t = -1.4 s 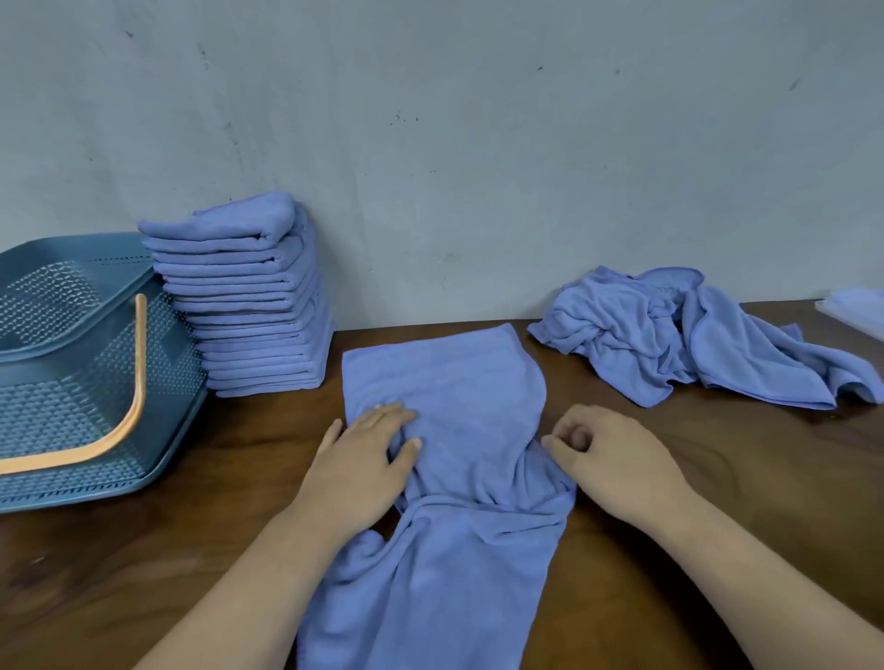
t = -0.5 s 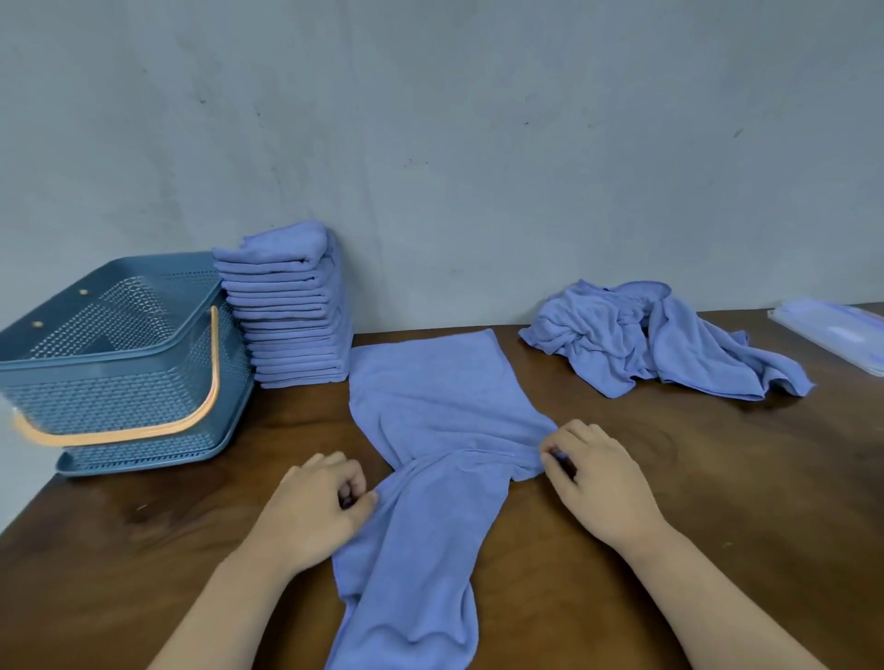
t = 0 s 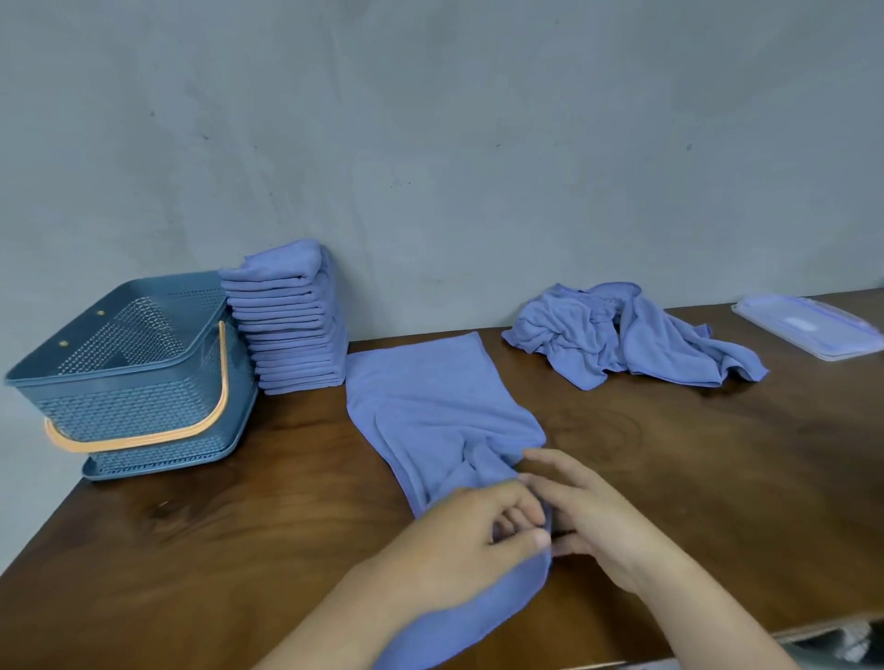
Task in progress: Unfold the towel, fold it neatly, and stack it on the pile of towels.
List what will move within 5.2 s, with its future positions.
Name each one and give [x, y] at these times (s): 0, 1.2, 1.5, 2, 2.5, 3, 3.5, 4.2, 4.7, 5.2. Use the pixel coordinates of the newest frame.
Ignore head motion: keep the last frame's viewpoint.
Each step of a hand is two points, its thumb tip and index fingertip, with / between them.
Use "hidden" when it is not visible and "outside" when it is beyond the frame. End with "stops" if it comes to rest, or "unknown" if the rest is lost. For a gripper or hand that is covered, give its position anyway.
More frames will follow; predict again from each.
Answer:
blue towel: [456, 463] [476, 472] [465, 454] [458, 442] [460, 441] [472, 480] [472, 491] [474, 505] [464, 487] [460, 476]
left hand: [543, 526]/[540, 525] [392, 427]/[378, 406] [405, 371]/[380, 358] [400, 351]/[389, 344] [417, 463]/[406, 444] [379, 479]/[376, 455] [413, 569]/[430, 563] [414, 635]/[418, 611] outside/[439, 612] [392, 588]/[350, 612]
right hand: [526, 484]/[517, 461] [501, 397]/[493, 369] [461, 370]/[467, 345] [463, 356]/[473, 334] [514, 412]/[508, 399] [577, 492]/[558, 464] [572, 521]/[563, 515] [576, 636]/[579, 630] [562, 497]/[567, 513] [530, 520]/[540, 531]

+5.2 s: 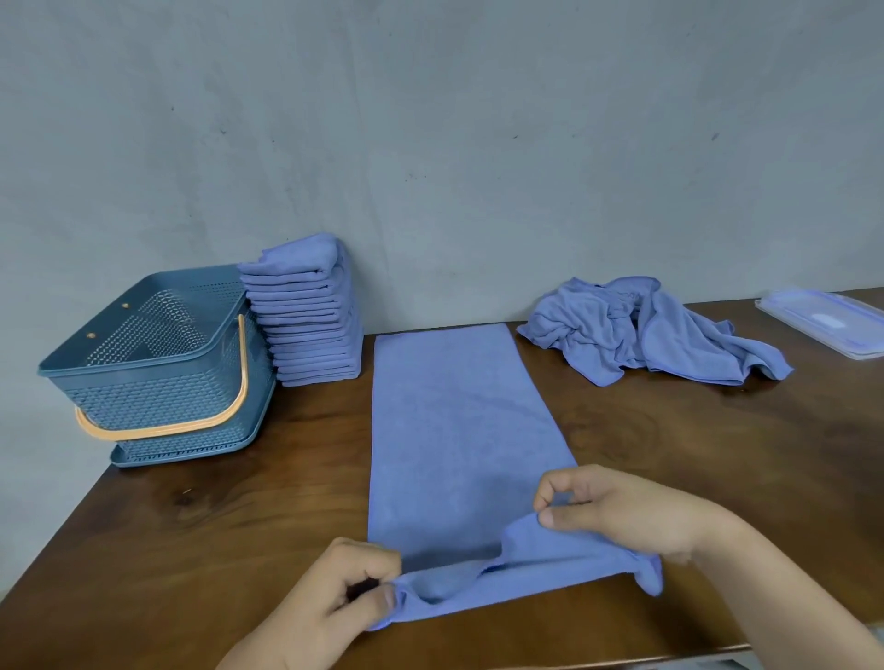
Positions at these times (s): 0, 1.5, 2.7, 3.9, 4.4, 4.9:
blue towel: [470, 470] [481, 508] [473, 496] [471, 479] [470, 473] [468, 469]
left hand: [404, 578]/[363, 599] [404, 501]/[410, 497] [399, 441]/[389, 425] [390, 400]/[392, 388] [388, 407]/[391, 394] [391, 405]/[400, 395]
right hand: [539, 513]/[548, 524] [586, 495]/[566, 495] [535, 427]/[528, 415] [537, 400]/[527, 394] [533, 388]/[524, 377] [536, 391]/[522, 386]

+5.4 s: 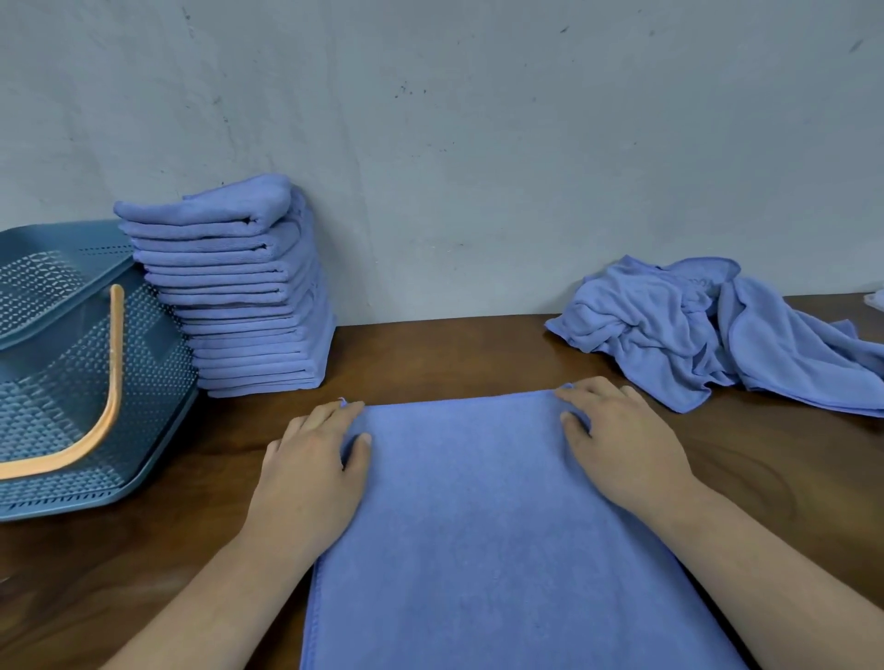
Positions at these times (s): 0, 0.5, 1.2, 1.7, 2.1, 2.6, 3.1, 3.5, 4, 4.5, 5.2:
blue towel: [483, 539] [489, 541] [476, 543] [471, 543] [467, 566] [461, 544] [475, 562] [470, 579] [476, 571] [478, 562] [483, 554]
left hand: [360, 430]/[360, 396] [366, 437]/[356, 389] [419, 471]/[411, 412] [395, 444]/[387, 404] [449, 507]/[439, 441] [441, 627]/[437, 519] outside/[365, 535] [315, 602]/[316, 540] outside outside outside
right hand: [572, 412]/[555, 389] [582, 422]/[552, 381] [570, 402]/[562, 363] [520, 439]/[525, 386] [472, 513]/[464, 443] [454, 627]/[445, 548] outside/[608, 555] outside/[590, 599] outside outside outside

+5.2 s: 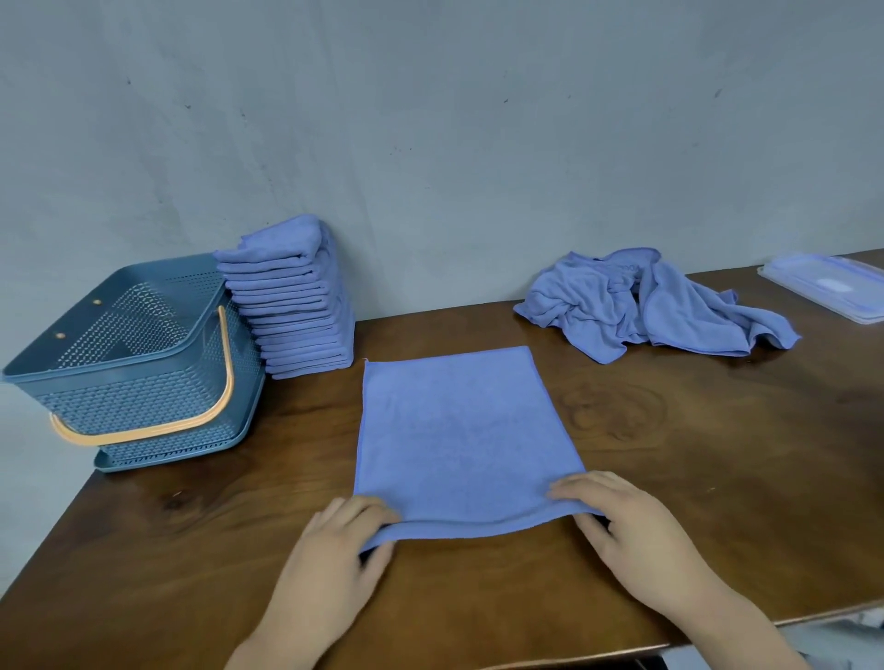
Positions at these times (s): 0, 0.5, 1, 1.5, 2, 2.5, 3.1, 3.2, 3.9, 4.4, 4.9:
blue towel: [466, 446] [463, 450] [462, 407] [457, 406] [456, 407] [452, 402] [449, 410] [451, 425] [477, 492] stops
left hand: [391, 540]/[401, 529] [367, 520]/[373, 510] [380, 369]/[388, 370] [366, 393]/[382, 380] [380, 395]/[383, 364] [445, 403]/[435, 366] [449, 421]/[422, 373] [449, 438]/[421, 385] [502, 504]/[484, 432] [510, 510]/[492, 433] [510, 509]/[492, 433]
right hand: [579, 516]/[548, 496] [581, 479]/[569, 468] [529, 351]/[524, 341] [530, 371]/[516, 358] [519, 380]/[517, 359] [464, 404]/[463, 365] [467, 413]/[478, 363] [470, 430]/[479, 376] [526, 449]/[523, 431] [549, 452]/[536, 433] [541, 423]/[533, 397]

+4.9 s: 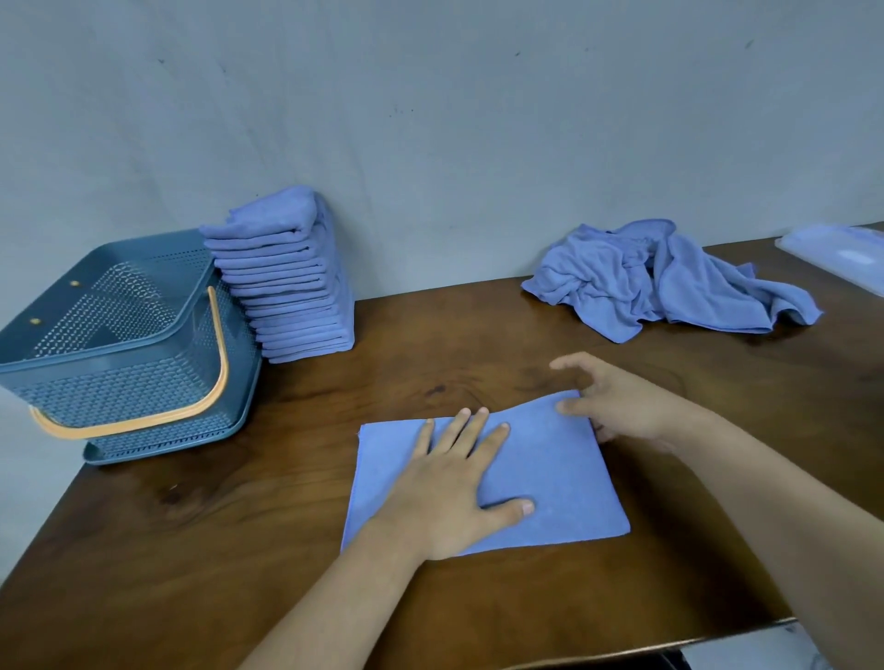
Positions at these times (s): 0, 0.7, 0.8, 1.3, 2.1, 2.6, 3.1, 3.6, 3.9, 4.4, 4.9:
blue towel: [490, 475] [497, 475] [526, 484] [540, 491] [460, 503] [453, 498] [461, 494] [457, 500] [459, 497] [470, 493] [442, 454]
left hand: [531, 498]/[508, 418] [537, 502]/[512, 418] [570, 515]/[541, 425] [484, 524]/[461, 438] [400, 486]/[401, 456] [406, 494]/[406, 459] [417, 458]/[402, 485] [406, 465]/[416, 427] [457, 498]/[442, 436] [447, 485]/[416, 424] [396, 417]/[420, 407]
right hand: [559, 406]/[551, 379] [571, 457]/[563, 424] [586, 458]/[582, 415] [615, 470]/[609, 403] [447, 484]/[439, 417] [404, 484]/[405, 416] [489, 465]/[476, 440] [463, 533]/[465, 433] [461, 531]/[471, 428] [487, 438]/[502, 455] [462, 406]/[456, 395]

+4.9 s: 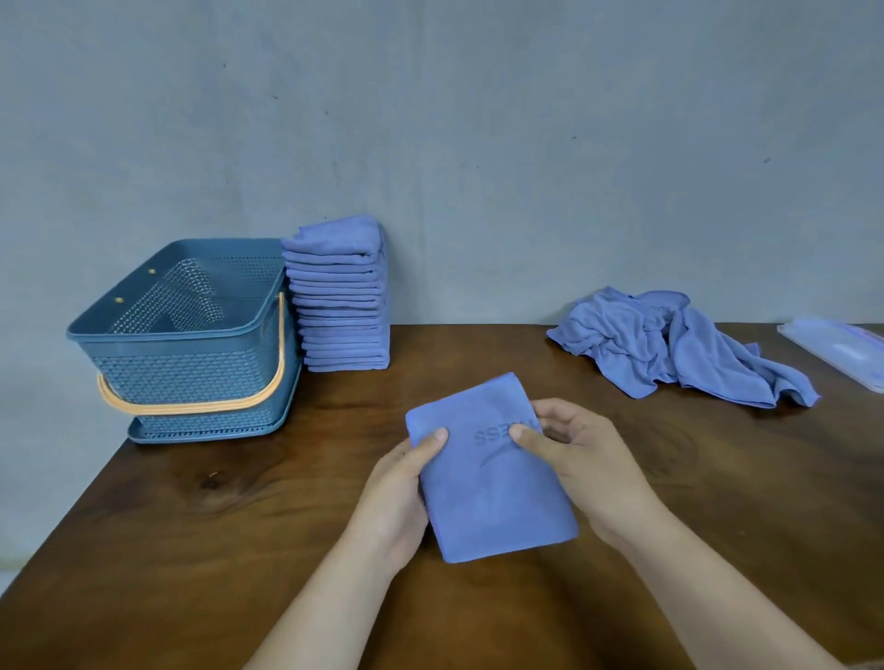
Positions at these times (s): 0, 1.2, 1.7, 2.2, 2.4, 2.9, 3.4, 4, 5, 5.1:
blue towel: [489, 470] [327, 209] [334, 224] stops
blue towel: [721, 362] [721, 362] [721, 362] [721, 362] [721, 362] [721, 362] [721, 362] [723, 363] [696, 418] [704, 419]
left hand: [448, 431]/[465, 426] [294, 198]/[300, 182] [311, 216]/[314, 213] [294, 218]/[294, 213] [334, 231]/[335, 229] [524, 352]/[515, 365] [532, 397]/[533, 392] [536, 398]/[537, 393] [562, 411]/[567, 396] [573, 418]/[576, 393]
right hand: [513, 428]/[508, 418] [360, 208]/[348, 206] [369, 228]/[362, 228] [392, 219]/[388, 202] [425, 238]/[416, 218] [584, 361]/[579, 345] [621, 384]/[634, 358] [670, 380]/[675, 381] [622, 380]/[623, 381] [635, 392]/[630, 361]

